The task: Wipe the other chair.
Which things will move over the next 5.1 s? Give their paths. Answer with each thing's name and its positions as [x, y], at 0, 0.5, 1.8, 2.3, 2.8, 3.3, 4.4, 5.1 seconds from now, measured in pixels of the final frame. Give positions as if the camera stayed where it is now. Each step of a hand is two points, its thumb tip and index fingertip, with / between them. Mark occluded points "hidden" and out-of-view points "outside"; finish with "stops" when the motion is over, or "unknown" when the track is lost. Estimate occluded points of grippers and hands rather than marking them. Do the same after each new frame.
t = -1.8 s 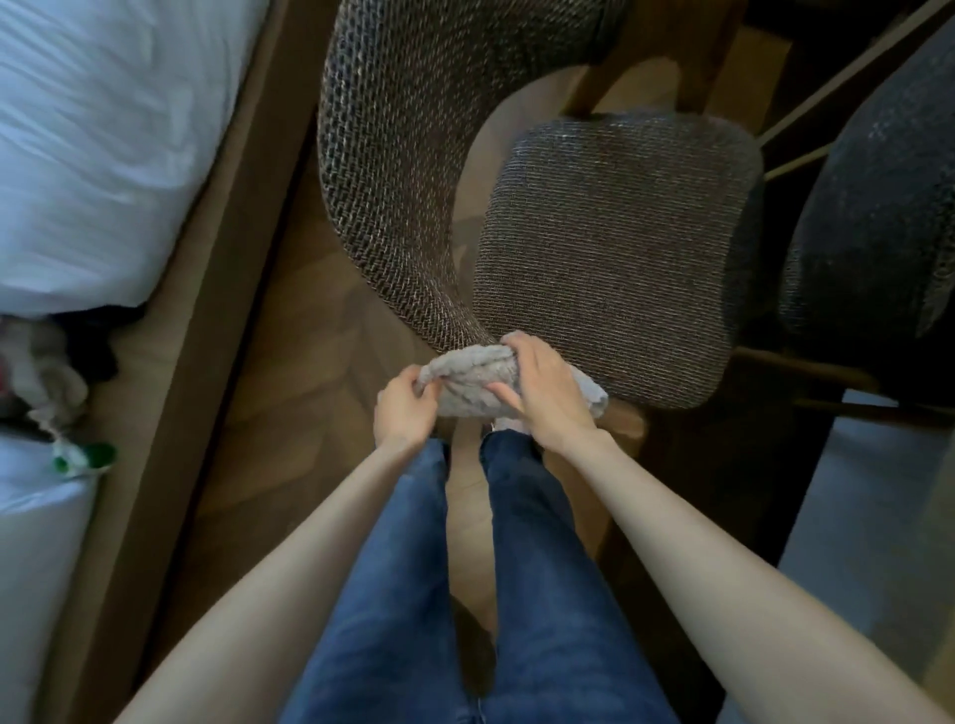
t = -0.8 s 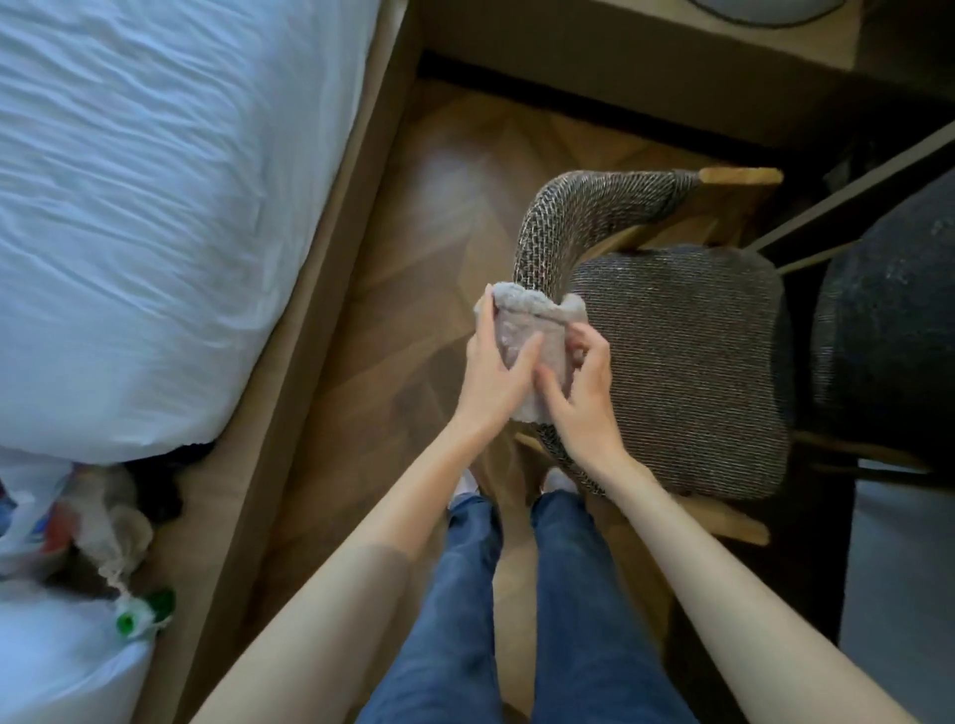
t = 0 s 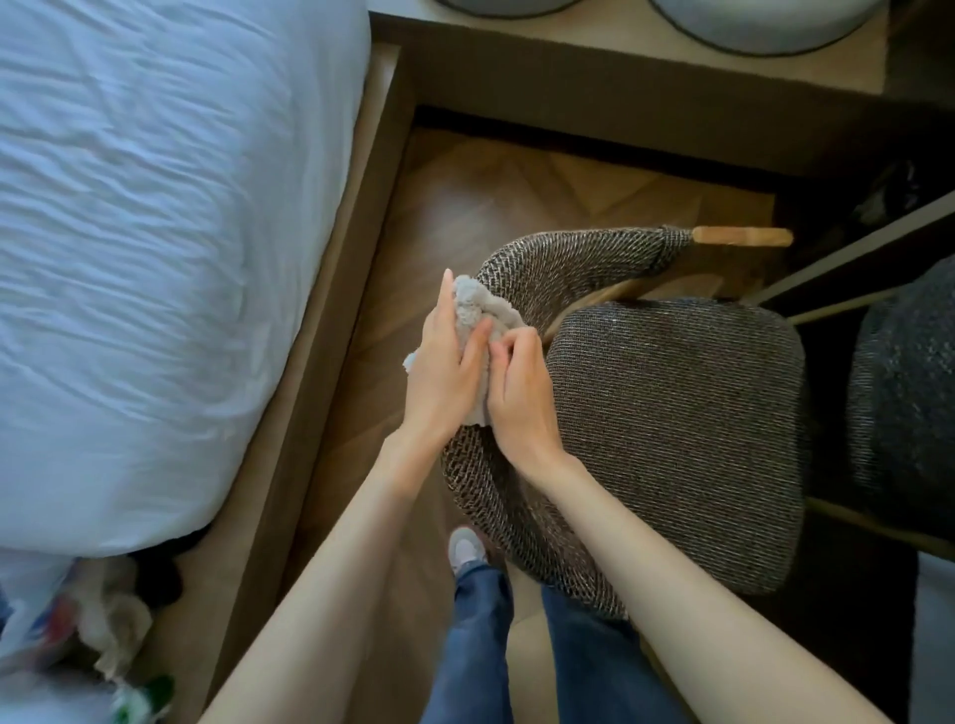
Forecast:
light gray cleaning cloth: [475, 331] [541, 295] [668, 251] [550, 324] [444, 506] [477, 449] [501, 466] [391, 660]
woven chair with wooden arms: [634, 425] [634, 425] [634, 425] [634, 425] [634, 425] [634, 425] [608, 424] [588, 544]
left hand: [485, 316]/[445, 267] [571, 232]/[555, 219] [624, 263]/[642, 211] [491, 315]/[513, 266] [357, 410]/[400, 374] [452, 304]/[505, 270] [526, 288]/[561, 249] [492, 457]/[549, 403]
right hand: [496, 338]/[495, 360] [580, 245]/[572, 265] [659, 259]/[655, 267] [510, 354]/[509, 359] [468, 472]/[472, 497] [526, 384]/[531, 380] [441, 350]/[470, 391] [397, 520]/[410, 567]

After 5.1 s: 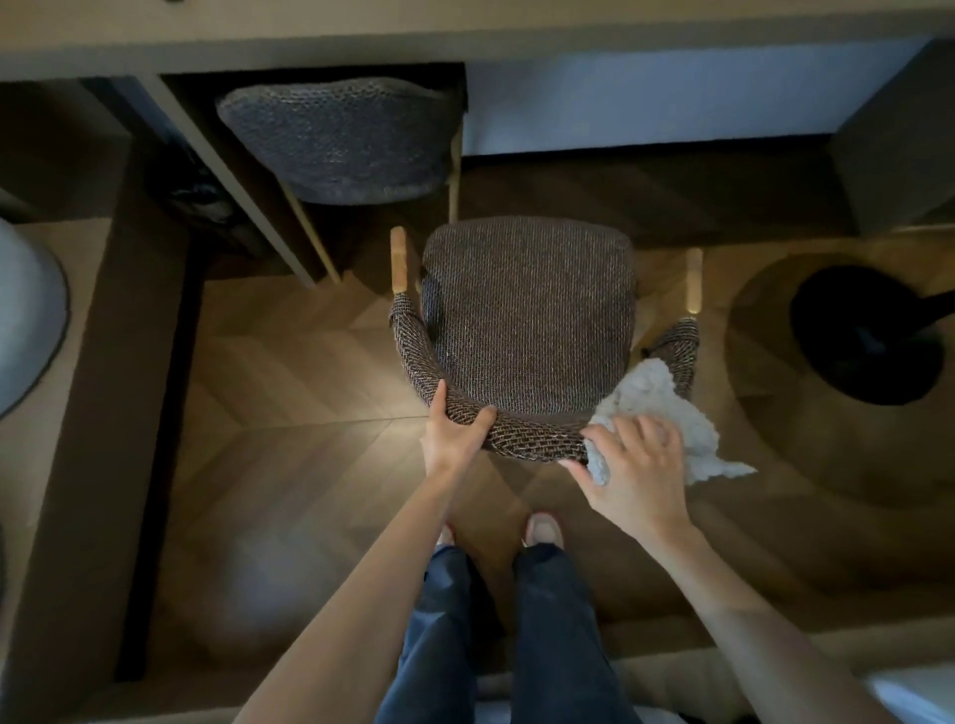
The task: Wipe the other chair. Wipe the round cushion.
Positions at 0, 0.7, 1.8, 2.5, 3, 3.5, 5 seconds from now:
light gray cleaning cloth: [657, 421] [729, 281] [700, 56] [617, 102] [305, 342] [38, 444] outside
woven chair with wooden arms: [534, 340] [586, 253] [558, 155] [574, 141] [574, 141] [574, 141] hidden
left hand: [494, 406]/[439, 381] [578, 274]/[554, 258] [568, 63]/[561, 66] [576, 135]/[572, 103] [213, 337]/[247, 332] outside outside
right hand: [567, 458]/[595, 436] [649, 312]/[654, 289] [635, 79]/[636, 67] [648, 76]/[641, 38] [333, 269]/[322, 275] [54, 370]/[59, 372] outside

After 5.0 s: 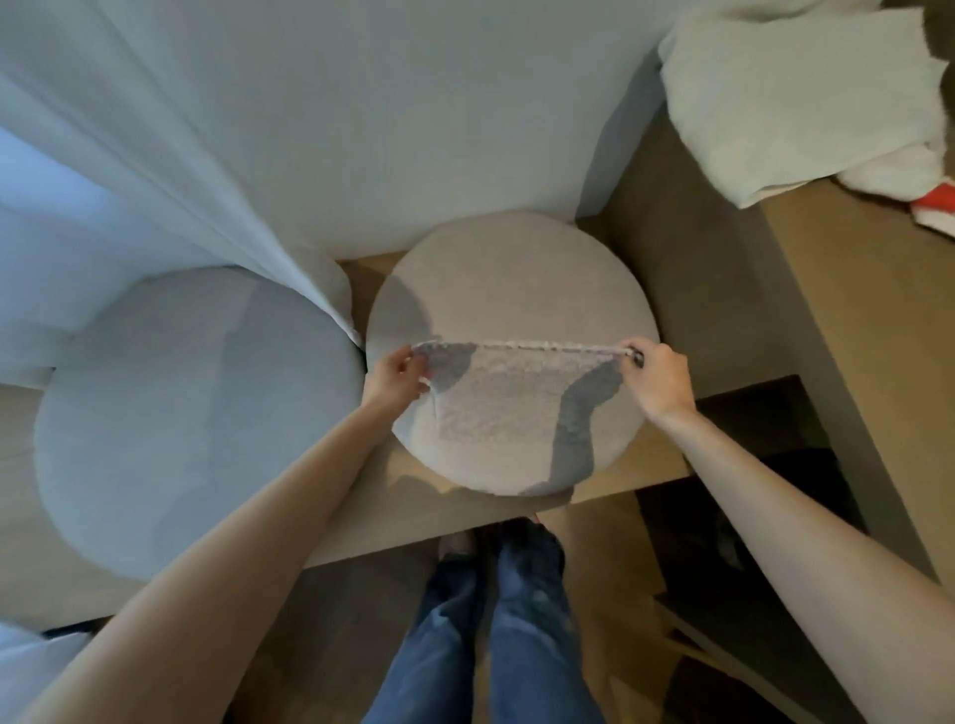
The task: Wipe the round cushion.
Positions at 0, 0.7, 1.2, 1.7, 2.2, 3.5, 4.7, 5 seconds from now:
light gray cleaning cloth: [522, 388] [518, 375] [515, 373] [468, 378] [536, 293] [510, 231] [490, 234] [560, 234]
left hand: [420, 357]/[428, 364] [435, 403]/[452, 391] [454, 384]/[443, 384] [437, 385]/[448, 394] [457, 360]/[445, 335] [499, 326]/[463, 278] stops
right hand: [624, 355]/[613, 352] [592, 386]/[587, 372] [562, 345]/[572, 334] [479, 368]/[501, 339] [534, 288]/[552, 267] [490, 236]/[487, 219] [484, 261]/[480, 236] [553, 257]/[558, 240]

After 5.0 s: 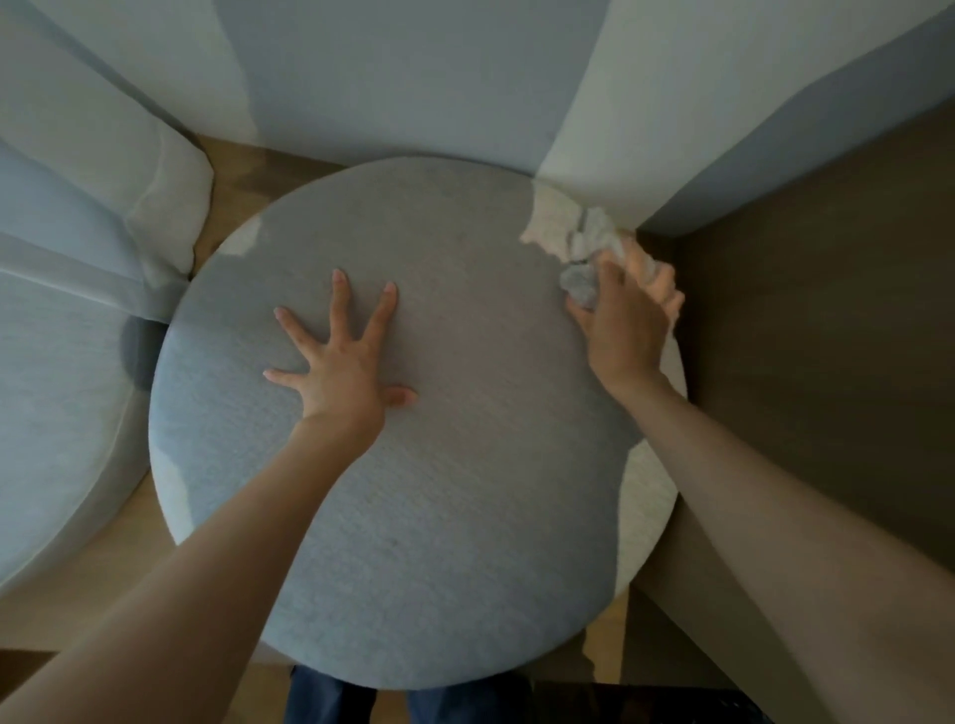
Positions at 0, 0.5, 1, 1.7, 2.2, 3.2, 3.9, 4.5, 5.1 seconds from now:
light gray cleaning cloth: [600, 261] [644, 400] [582, 259] [617, 394] [562, 267] [535, 266] [498, 217] [646, 322] [658, 486]
left hand: [411, 393]/[388, 280] [409, 394]/[398, 286] [408, 395]/[397, 284] [407, 396]/[396, 287] [408, 393]/[397, 285] [407, 391]/[382, 300] [408, 393]/[381, 302] [409, 391]/[378, 299] [407, 438]/[414, 383]
right hand: [570, 296]/[592, 268] [603, 414]/[635, 390] [551, 292]/[569, 244] [581, 419]/[614, 377] [534, 302]/[547, 261] [515, 299]/[524, 247] [489, 242]/[489, 170] [622, 340]/[649, 300] [620, 508]/[653, 462]

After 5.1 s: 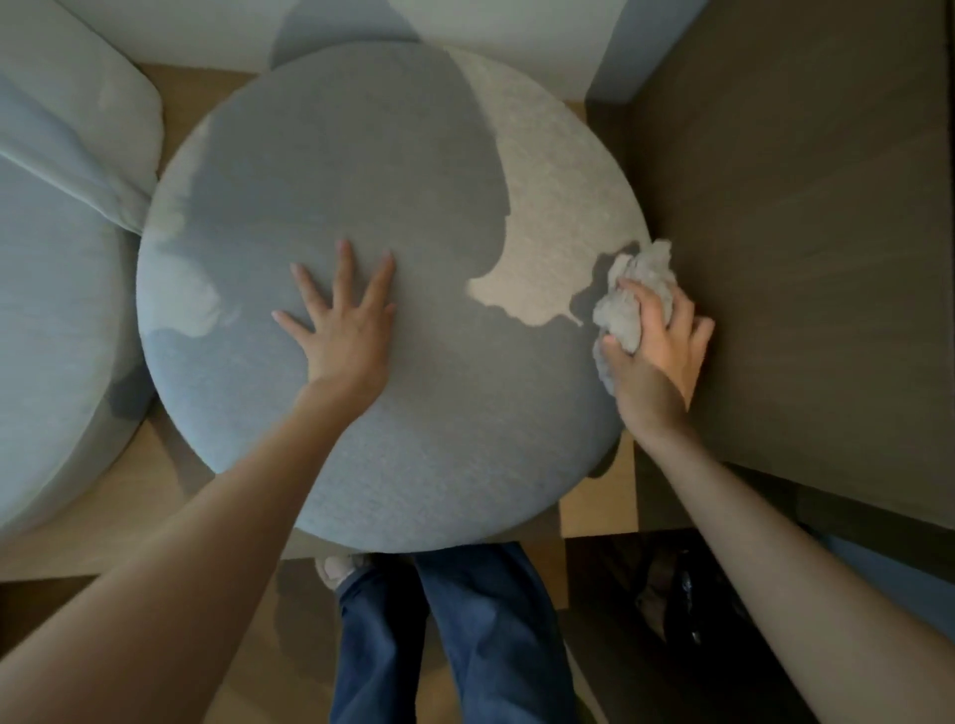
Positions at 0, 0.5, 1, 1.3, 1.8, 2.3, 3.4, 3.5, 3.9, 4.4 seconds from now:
light gray cleaning cloth: [634, 306] [561, 444] [488, 277] [380, 71] [177, 133] [412, 83] [205, 136] [312, 89] [224, 157] [336, 101]
left hand: [391, 301]/[388, 249] [379, 423]/[366, 362] [238, 396]/[180, 338] [198, 345]/[128, 324] [198, 348]/[120, 325] stops
right hand: [604, 338]/[627, 285] [525, 480]/[545, 429] [469, 320]/[507, 228] [379, 112]/outside [180, 162]/[156, 121] [437, 86]/[430, 41] [216, 170]/[195, 132] [312, 108]/[300, 69] [236, 177]/[219, 137] [350, 118]/[331, 81]

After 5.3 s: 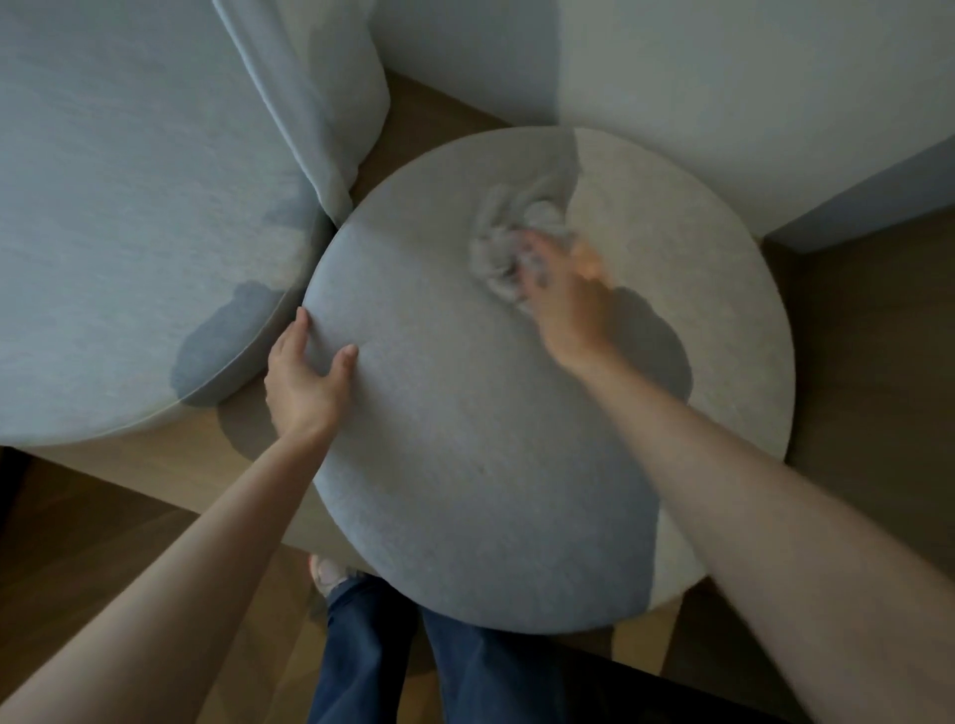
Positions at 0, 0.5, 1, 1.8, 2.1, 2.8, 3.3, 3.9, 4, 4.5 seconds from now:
light gray cleaning cloth: [519, 242] [444, 301] [692, 321] [687, 386] [415, 447] [346, 242] [406, 161] [280, 353] [260, 438] [327, 401]
left hand: [347, 341]/[293, 304] [343, 346]/[295, 309] [348, 419]/[301, 370] [356, 454]/[308, 395] [350, 466]/[306, 398] [317, 481]/[294, 422] [301, 471]/[290, 419] [306, 496]/[298, 429] [312, 513]/[308, 459] [318, 567]/[313, 483]
right hand: [531, 261]/[525, 225] [443, 337]/[444, 299] [689, 335]/[714, 307] [677, 404]/[703, 374] [415, 486]/[409, 442] [344, 285]/[330, 251] [401, 180]/[393, 134] [296, 382]/[272, 359] [285, 466]/[265, 449] [340, 437]/[320, 408]

